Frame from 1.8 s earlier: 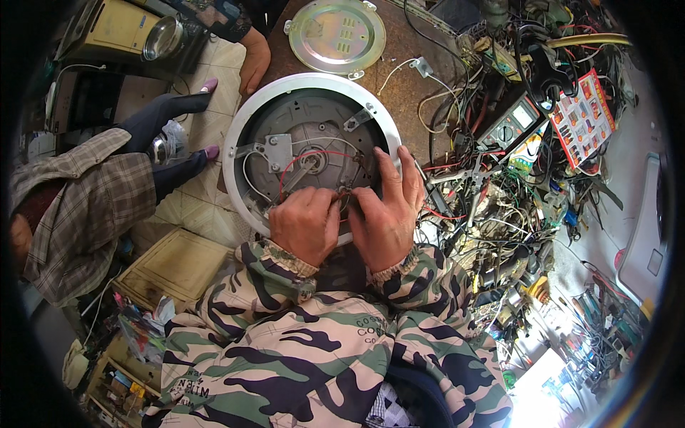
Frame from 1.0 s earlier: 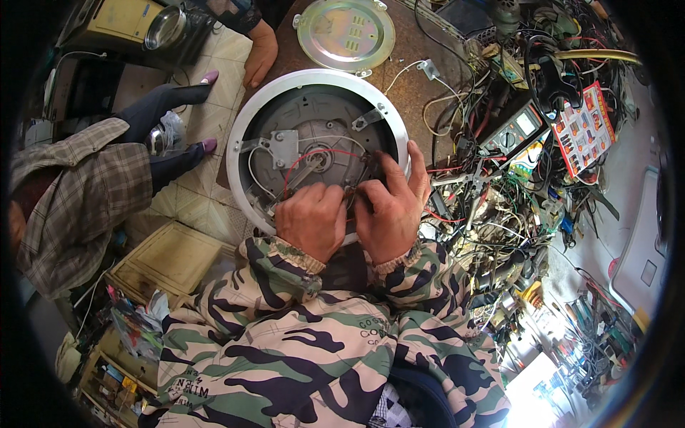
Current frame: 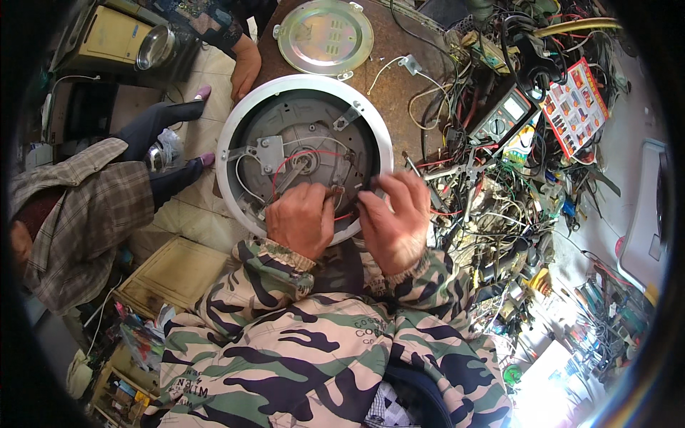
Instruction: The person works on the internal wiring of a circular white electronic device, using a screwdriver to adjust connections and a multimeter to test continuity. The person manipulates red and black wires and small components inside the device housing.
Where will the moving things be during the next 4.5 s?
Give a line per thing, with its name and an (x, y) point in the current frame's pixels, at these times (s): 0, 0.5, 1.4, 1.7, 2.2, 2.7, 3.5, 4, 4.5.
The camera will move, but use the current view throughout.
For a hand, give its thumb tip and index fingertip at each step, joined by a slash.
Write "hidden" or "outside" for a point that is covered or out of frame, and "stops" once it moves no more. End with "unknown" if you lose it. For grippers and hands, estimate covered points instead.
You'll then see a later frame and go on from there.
left hand: (328, 201)/(325, 193) (329, 201)/(323, 194) (332, 201)/(325, 194) (332, 201)/(326, 193) (331, 201)/(325, 193) (340, 211)/(335, 200) (336, 206)/(332, 203) (325, 205)/(323, 202) (323, 204)/(320, 201)
right hand: (368, 209)/(368, 195) (349, 188)/(350, 184) (351, 190)/(351, 188) (349, 191)/(351, 188) (350, 194)/(348, 188) (349, 193)/(348, 188) (428, 202)/(432, 195) (374, 227)/(379, 221) (390, 224)/(395, 222)

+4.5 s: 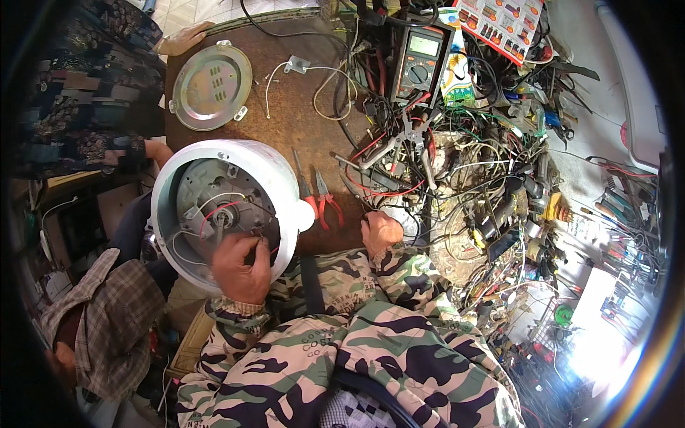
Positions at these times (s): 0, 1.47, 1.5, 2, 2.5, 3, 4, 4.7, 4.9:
red wire with terminal end: (262, 236) (266, 239) (265, 238) (273, 238) (272, 232) (275, 230) (267, 227) (270, 227) (272, 229)
right hand: (362, 222)/(367, 217) (369, 207)/(368, 197) (369, 205)/(369, 197) (313, 224)/(303, 212) (284, 233)/(275, 223) (281, 226)/(279, 218) (283, 229)/(274, 219) (287, 227)/(277, 223) (289, 228)/(279, 224)

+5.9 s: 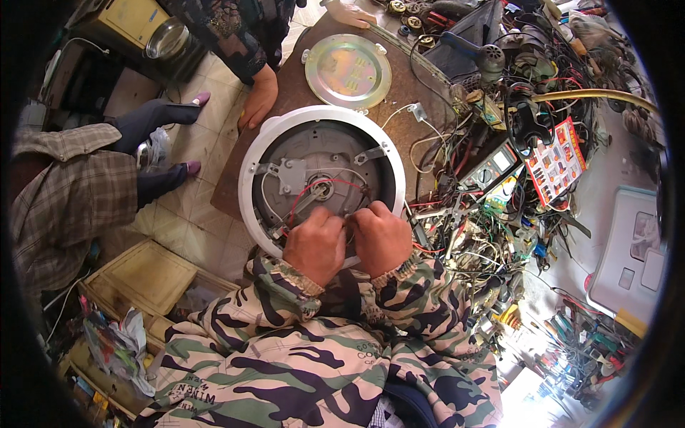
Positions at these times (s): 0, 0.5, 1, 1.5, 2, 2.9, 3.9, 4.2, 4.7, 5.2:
thin dark screwdriver: hidden hidden hidden hidden hidden hidden (385, 207) (391, 215) (403, 231) (418, 251)
left hand: (341, 232)/(340, 226) (342, 231)/(337, 229) (345, 231)/(337, 230) (348, 235)/(341, 233) (347, 233)/(351, 214) (337, 224)/(348, 213) (337, 217)/(343, 207) (335, 217)/(342, 206) (339, 218)/(344, 207) (342, 222)/(346, 209)
right hand: (358, 225)/(359, 223) (361, 228)/(362, 224) (357, 226)/(358, 223) (364, 232)/(362, 226) (359, 220)/(364, 218) (357, 216)/(359, 215) (375, 252)/(381, 250) (355, 221)/(362, 221) (363, 200)/(374, 200) (420, 273)/(433, 255)

